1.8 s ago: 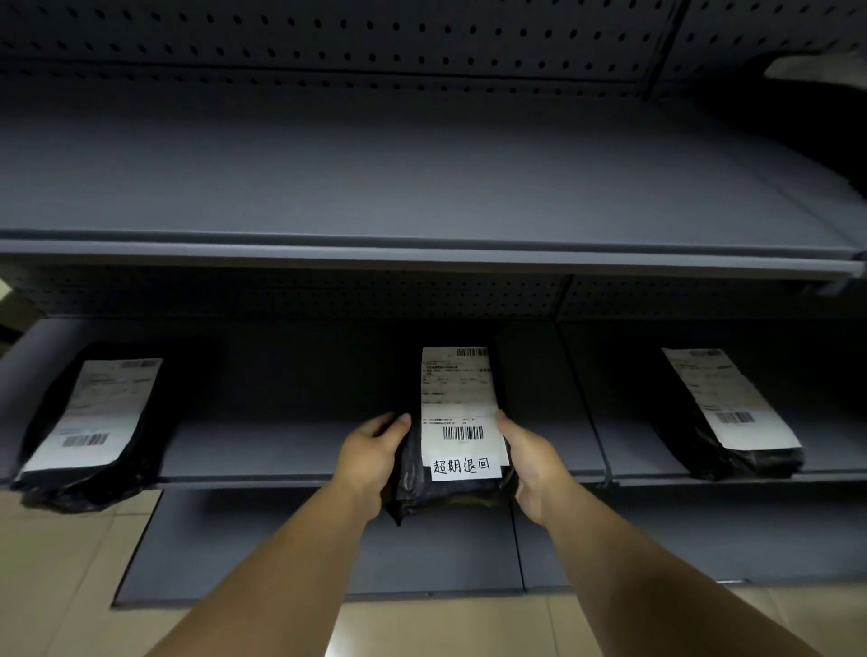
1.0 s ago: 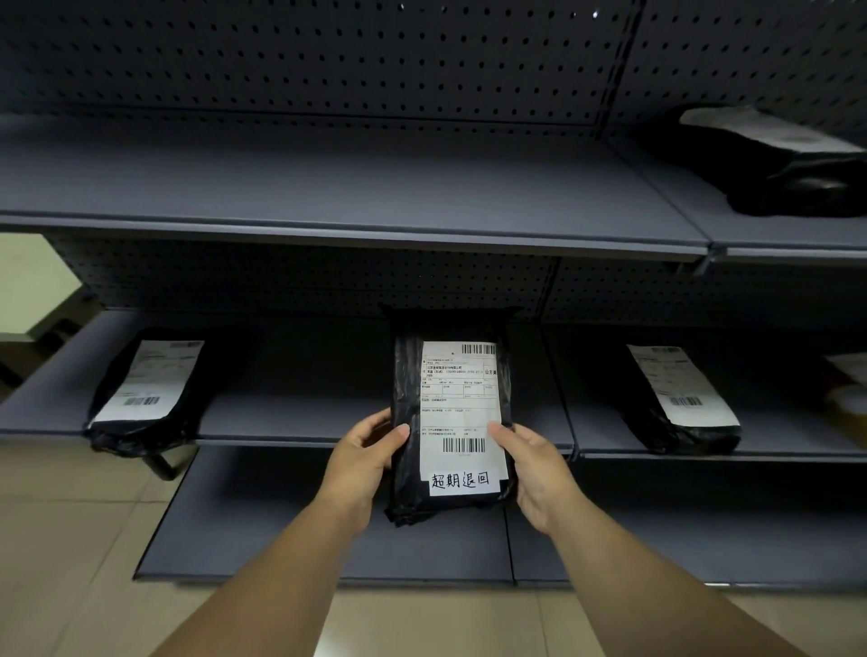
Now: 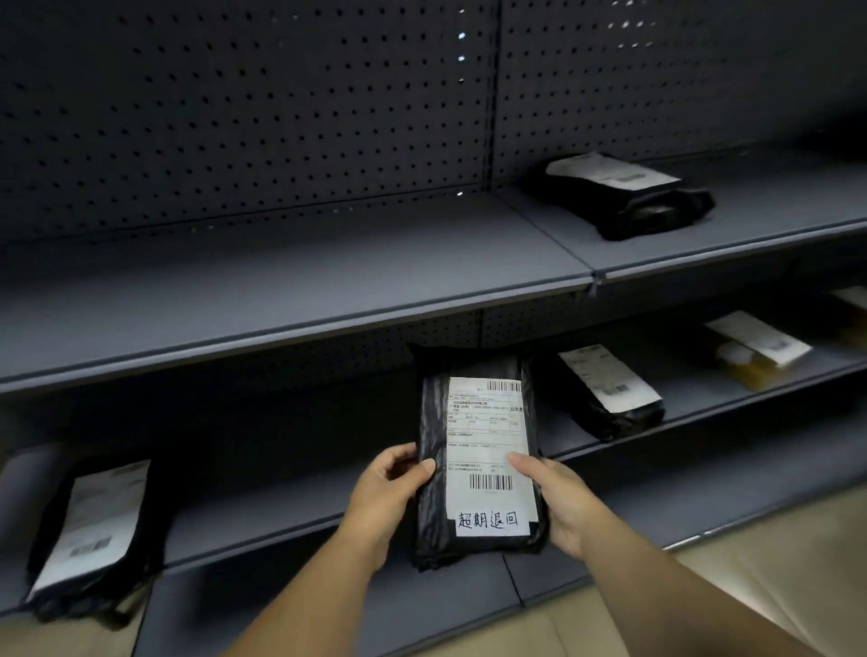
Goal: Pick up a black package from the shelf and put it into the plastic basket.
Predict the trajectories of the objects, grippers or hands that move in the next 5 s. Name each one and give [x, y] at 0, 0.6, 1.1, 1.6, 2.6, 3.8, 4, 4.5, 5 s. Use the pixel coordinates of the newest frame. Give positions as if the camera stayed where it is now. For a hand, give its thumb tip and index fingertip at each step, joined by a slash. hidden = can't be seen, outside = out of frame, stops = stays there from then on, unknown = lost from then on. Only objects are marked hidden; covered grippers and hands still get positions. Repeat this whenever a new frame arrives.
black package with handwritten label: [478, 454] [735, 500] outside outside outside outside outside outside outside
left hand: [431, 463]/[422, 447] [621, 418]/[607, 394] outside outside outside outside outside outside outside
right hand: [500, 459]/[491, 461] [768, 520]/[738, 516] outside outside outside outside outside outside outside

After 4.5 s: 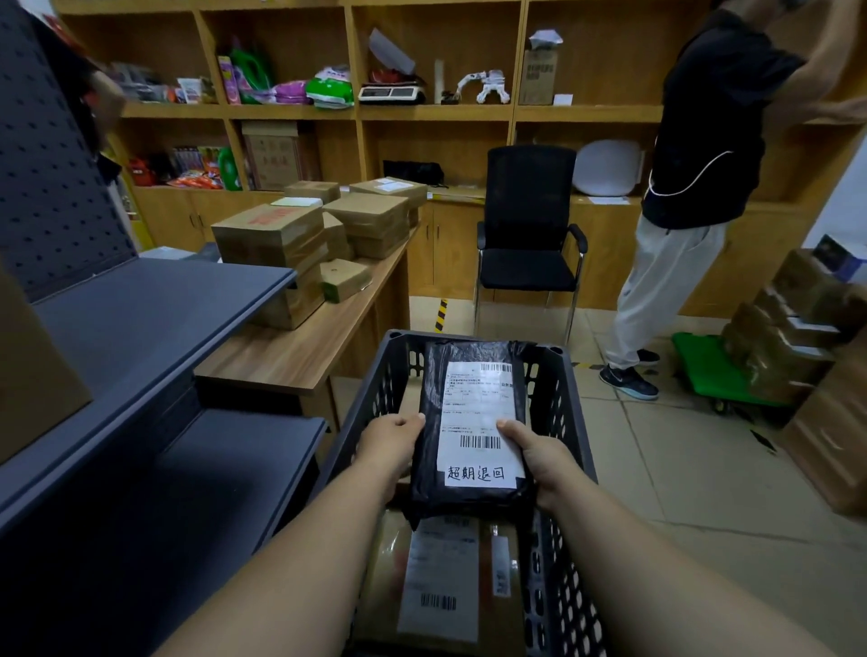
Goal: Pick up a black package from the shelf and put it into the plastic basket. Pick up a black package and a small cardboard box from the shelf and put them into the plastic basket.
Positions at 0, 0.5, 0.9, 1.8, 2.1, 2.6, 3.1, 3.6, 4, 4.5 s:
black package with handwritten label: [473, 425] [448, 420] [446, 421] [442, 416] [442, 416] [442, 416] [442, 416] hidden hidden hidden
left hand: [421, 410]/[429, 428] [404, 415]/[409, 419] [404, 415]/[407, 418] [397, 395]/[400, 404] [370, 416]/[370, 432] [177, 564]/[162, 578] outside unknown
right hand: [490, 426]/[490, 443] [464, 419]/[463, 431] [460, 424]/[462, 430] [482, 402]/[494, 405] [458, 418]/[465, 414] [295, 519]/[308, 520] outside unknown

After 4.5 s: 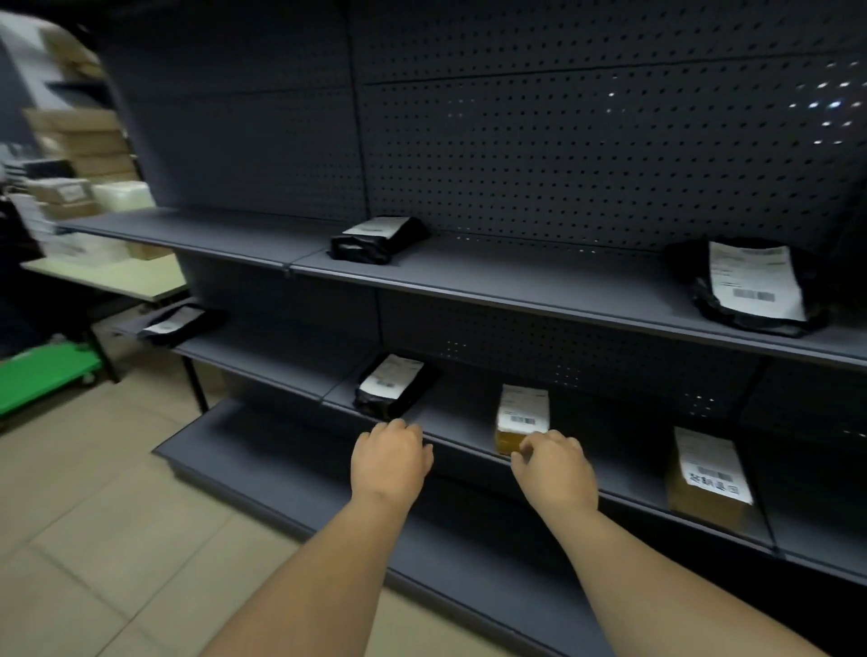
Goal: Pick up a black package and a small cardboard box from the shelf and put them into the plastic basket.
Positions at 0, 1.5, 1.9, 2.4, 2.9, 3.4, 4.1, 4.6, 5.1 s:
black package with printed label: [393, 382] [393, 382] [393, 382] [393, 382] [389, 383] [372, 368] [353, 367] [365, 376] [370, 384]
left hand: [430, 434]/[415, 434] [256, 396]/[251, 402] [311, 363]/[301, 374] [350, 364]/[345, 379] [367, 368]/[370, 382] [349, 360]/[353, 363] [331, 367]/[335, 365] [344, 371]/[347, 372] [352, 378]/[353, 380]
right hand: [518, 441]/[521, 441] [325, 422]/[340, 419] [369, 387]/[380, 388] [399, 387]/[400, 402] [401, 385]/[393, 389] [382, 370]/[383, 379] [362, 376]/[361, 373] [377, 379]/[386, 388] [381, 386]/[387, 395]

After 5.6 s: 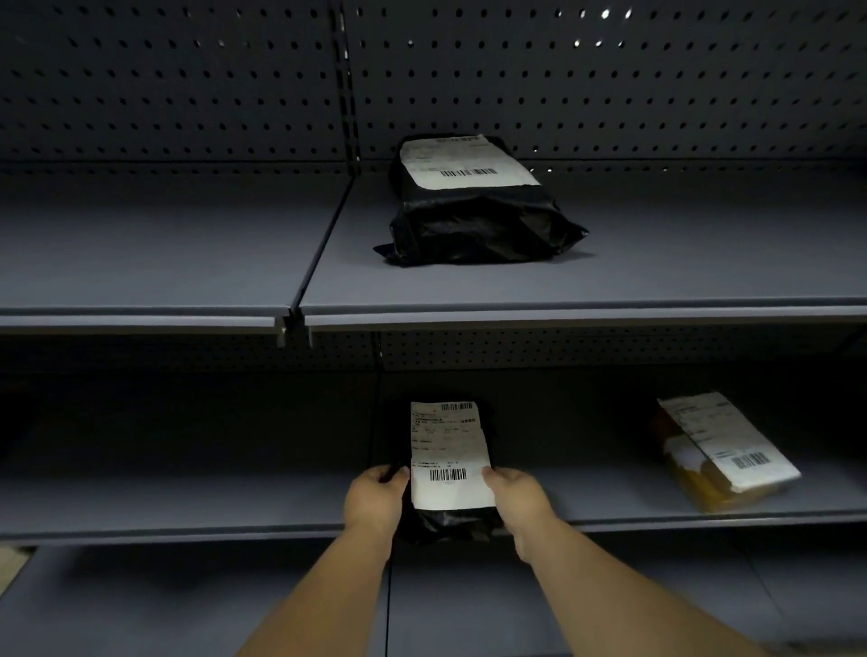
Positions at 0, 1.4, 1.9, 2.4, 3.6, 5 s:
black package with printed label: [448, 463] [410, 452] stops
small yellow-taped box: [723, 451] [723, 451] [723, 451] [723, 451] [790, 464] [791, 466]
left hand: [403, 466]/[394, 464] [798, 476]/[755, 473] [816, 494]/[779, 500] [721, 460]/[689, 482] [768, 469]/[757, 458] [760, 470]/[738, 458]
right hand: [484, 467]/[484, 470] outside outside [804, 459]/[784, 457] [831, 478]/[799, 467] [835, 476]/[813, 468]

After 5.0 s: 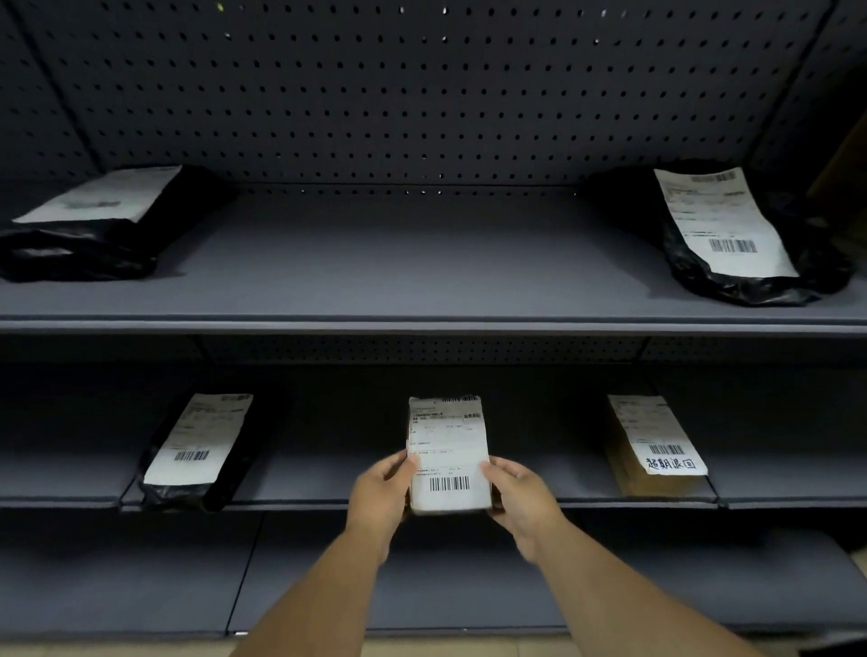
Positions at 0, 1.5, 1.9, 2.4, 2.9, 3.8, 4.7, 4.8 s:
small cardboard box with handwritten label: [653, 444] [653, 444] [653, 444] [653, 444] [653, 444] [652, 441] [729, 476] [755, 473]
left hand: [413, 457]/[412, 447] [424, 411]/[417, 407] [570, 402]/[551, 386] [687, 442]/[659, 429] [667, 457]/[639, 447] [629, 432]/[634, 442] [698, 479]/[705, 473] [713, 467]/[720, 471]
right hand: [480, 464]/[476, 458] [512, 428]/[516, 436] [627, 417]/[617, 404] [742, 442]/[726, 419] [737, 457]/[721, 434] [691, 438]/[686, 448] [773, 491]/[761, 490] [804, 490]/[790, 492]

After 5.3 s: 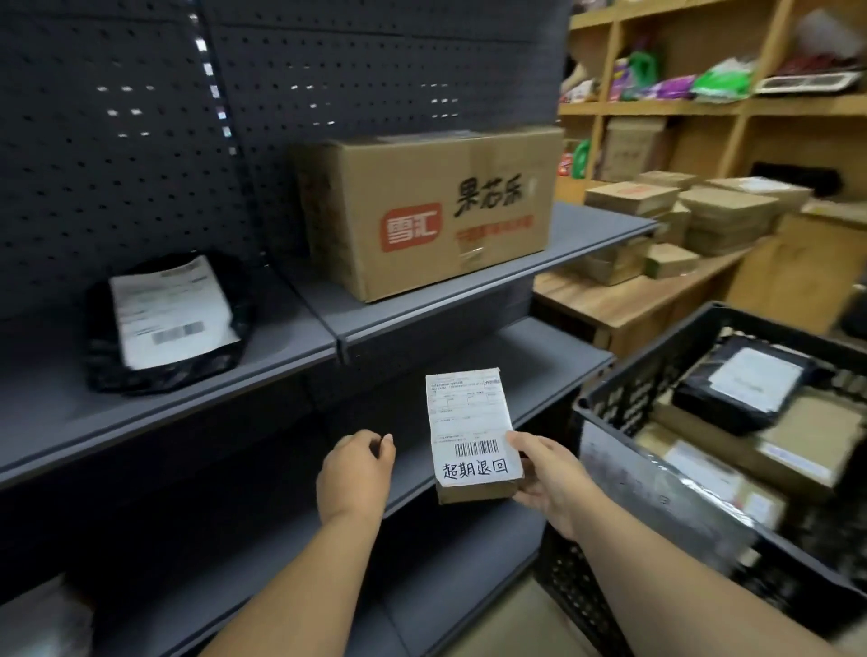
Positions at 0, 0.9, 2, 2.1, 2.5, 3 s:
small cardboard box with handwritten label: [473, 433] [765, 392] [702, 451] [698, 452] [694, 454] [691, 451]
left hand: [382, 432]/[381, 444] [674, 352]/[654, 360] [680, 416]/[676, 430] [678, 418]/[674, 431] [675, 424]/[674, 434] [670, 422]/[670, 429]
right hand: [502, 434]/[496, 442] [801, 399]/[787, 408] [730, 465]/[711, 476] [725, 466]/[707, 477] [714, 479]/[699, 481] [714, 478]/[704, 477]

